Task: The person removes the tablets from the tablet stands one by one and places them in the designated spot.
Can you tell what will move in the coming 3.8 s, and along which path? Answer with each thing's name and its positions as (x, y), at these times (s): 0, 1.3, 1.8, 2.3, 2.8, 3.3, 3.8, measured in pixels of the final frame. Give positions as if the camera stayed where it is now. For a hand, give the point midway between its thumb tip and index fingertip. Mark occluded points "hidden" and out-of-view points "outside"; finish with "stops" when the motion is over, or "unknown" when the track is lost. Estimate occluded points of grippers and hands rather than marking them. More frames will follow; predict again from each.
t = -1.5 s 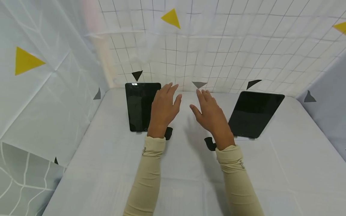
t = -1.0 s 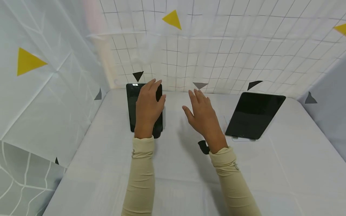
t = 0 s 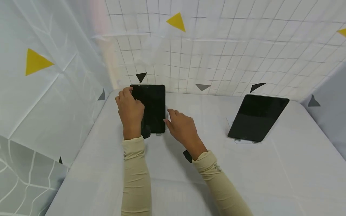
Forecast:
black tablet: (149, 109) (148, 109) (148, 109) (150, 109) (152, 108) (157, 105) (168, 106)
left hand: (136, 94) (133, 104) (132, 102) (134, 100) (136, 97) (141, 94) (153, 94)
right hand: (170, 116) (169, 123) (169, 122) (170, 118) (171, 118) (176, 115) (188, 113)

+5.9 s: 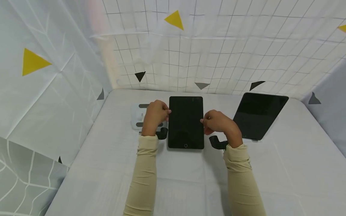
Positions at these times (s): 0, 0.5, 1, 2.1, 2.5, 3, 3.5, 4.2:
black tablet: (186, 122) (187, 126) (186, 132) (185, 139) (183, 141) stops
left hand: (174, 112) (174, 117) (174, 122) (172, 123) (170, 123) (169, 124) (168, 124) (192, 111)
right hand: (206, 125) (206, 126) (205, 132) (203, 139) (202, 141) (200, 143) (200, 142) (216, 115)

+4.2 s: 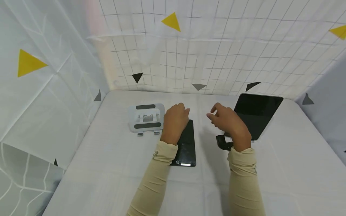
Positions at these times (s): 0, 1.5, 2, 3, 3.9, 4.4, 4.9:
black tablet: (254, 116) (253, 116) (248, 117) (239, 114) (223, 114) (214, 118) (210, 124)
left hand: (190, 112) (231, 125) (229, 123) (222, 118) (209, 114) (202, 117) (198, 122)
right hand: (213, 116) (278, 118) (274, 117) (265, 113) (246, 111) (235, 113) (230, 118)

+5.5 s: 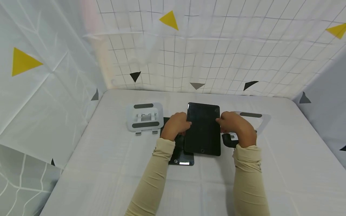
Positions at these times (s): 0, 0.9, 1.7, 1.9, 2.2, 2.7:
black tablet: (203, 129) (204, 137) (204, 142) (206, 143) (208, 143) (210, 143)
left hand: (193, 126) (192, 129) (192, 131) (194, 131) (195, 133) (198, 136)
right hand: (222, 125) (223, 133) (222, 133) (222, 132) (224, 134) (224, 136)

